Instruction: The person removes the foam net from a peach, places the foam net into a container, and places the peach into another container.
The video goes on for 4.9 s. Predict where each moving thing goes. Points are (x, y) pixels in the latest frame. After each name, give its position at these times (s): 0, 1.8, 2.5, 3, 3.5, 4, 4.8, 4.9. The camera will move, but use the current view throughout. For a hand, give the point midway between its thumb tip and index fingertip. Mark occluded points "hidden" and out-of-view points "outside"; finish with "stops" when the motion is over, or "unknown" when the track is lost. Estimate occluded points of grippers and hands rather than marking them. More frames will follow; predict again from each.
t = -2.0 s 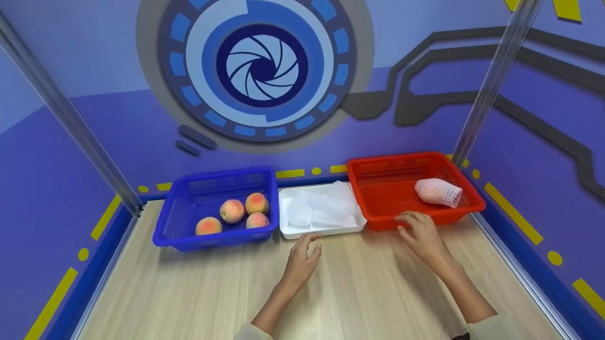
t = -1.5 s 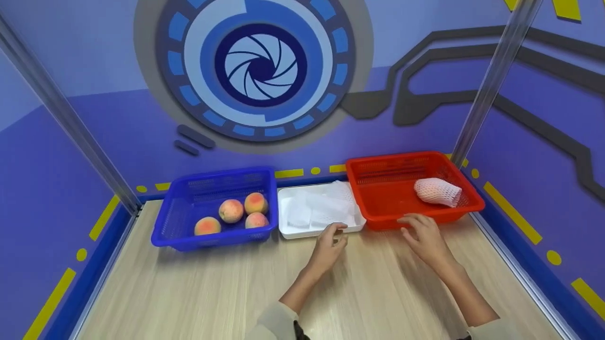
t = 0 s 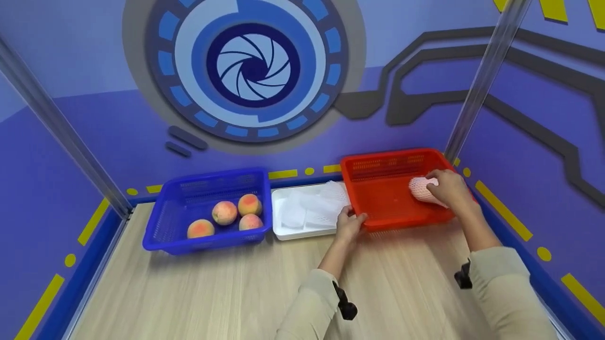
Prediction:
peach: (423, 189) hidden (416, 199) (400, 185) (387, 167) (371, 180) (329, 226) (325, 232)
white foam net: (426, 191) hidden (410, 200) (401, 190) (387, 174) (371, 187) (329, 233) (325, 238)
left hand: (365, 214) (365, 211) (364, 211) (362, 212) (362, 212) (343, 211) (294, 236) (291, 237)

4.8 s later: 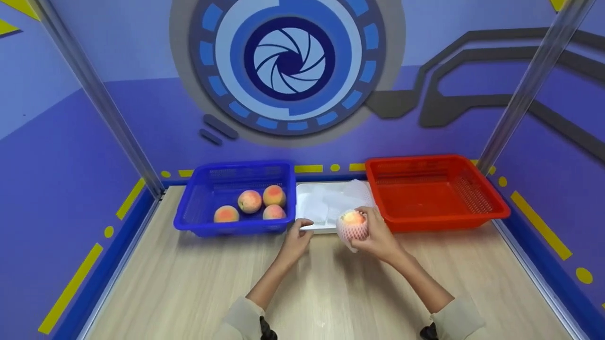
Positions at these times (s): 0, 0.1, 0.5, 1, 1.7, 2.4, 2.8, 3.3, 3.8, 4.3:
peach: (353, 224) (348, 230) (343, 238) (343, 249) (349, 240) (347, 239) (339, 241) (346, 255) stops
white foam net: (352, 230) (347, 235) (343, 243) (341, 251) (344, 240) (343, 239) (336, 241) (345, 254) stops
left hand: (317, 230) (313, 231) (307, 235) (303, 237) (299, 232) (303, 223) stops
right hand: (357, 228) (352, 233) (347, 242) (345, 250) (354, 243) (349, 243) (339, 245) (349, 257) (342, 249) (348, 250)

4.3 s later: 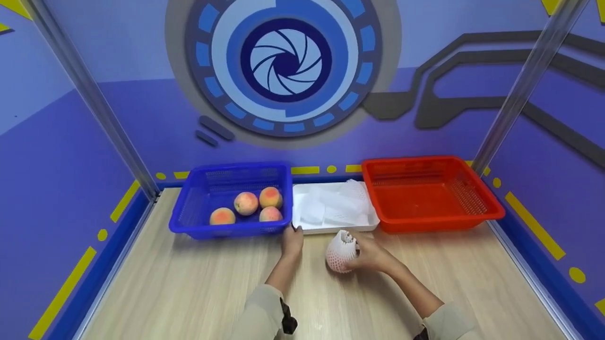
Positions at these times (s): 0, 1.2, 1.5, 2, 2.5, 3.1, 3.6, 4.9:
white foam net: (341, 252) (343, 249) (345, 242) (346, 231) (339, 216) (334, 209) (323, 210) (326, 209)
right hand: (345, 251) (347, 241) (351, 233) (355, 219) (357, 216) (350, 213) (336, 212) (342, 211)

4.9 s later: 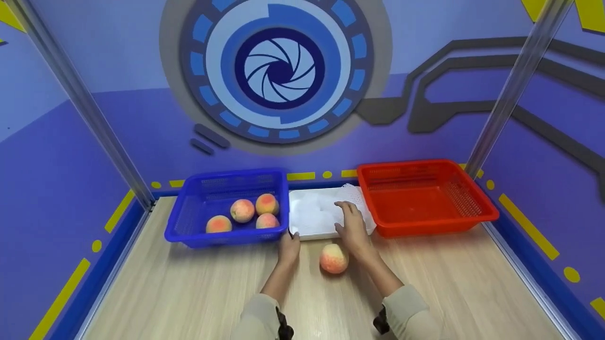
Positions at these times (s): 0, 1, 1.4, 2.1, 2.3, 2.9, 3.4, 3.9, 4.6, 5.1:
left hand: (296, 230) (296, 243) (269, 252) (180, 250) (173, 240) (176, 237) stops
right hand: (338, 217) (336, 249) (336, 253) (336, 258) (337, 258) (338, 260) (334, 260) (331, 262) (331, 257) (327, 254)

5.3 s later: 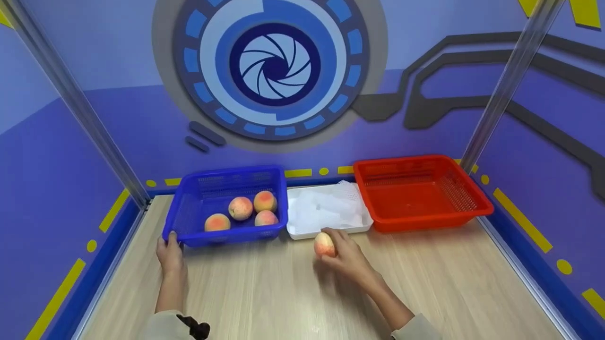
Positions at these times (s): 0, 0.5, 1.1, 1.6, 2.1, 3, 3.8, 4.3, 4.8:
peach: (325, 246) (317, 230) (294, 204) (281, 198) (260, 191) (248, 202) (240, 214) (240, 220) (242, 220)
right hand: (324, 245) (317, 230) (293, 206) (281, 199) (260, 193) (249, 206) (242, 218) (247, 221) (256, 218)

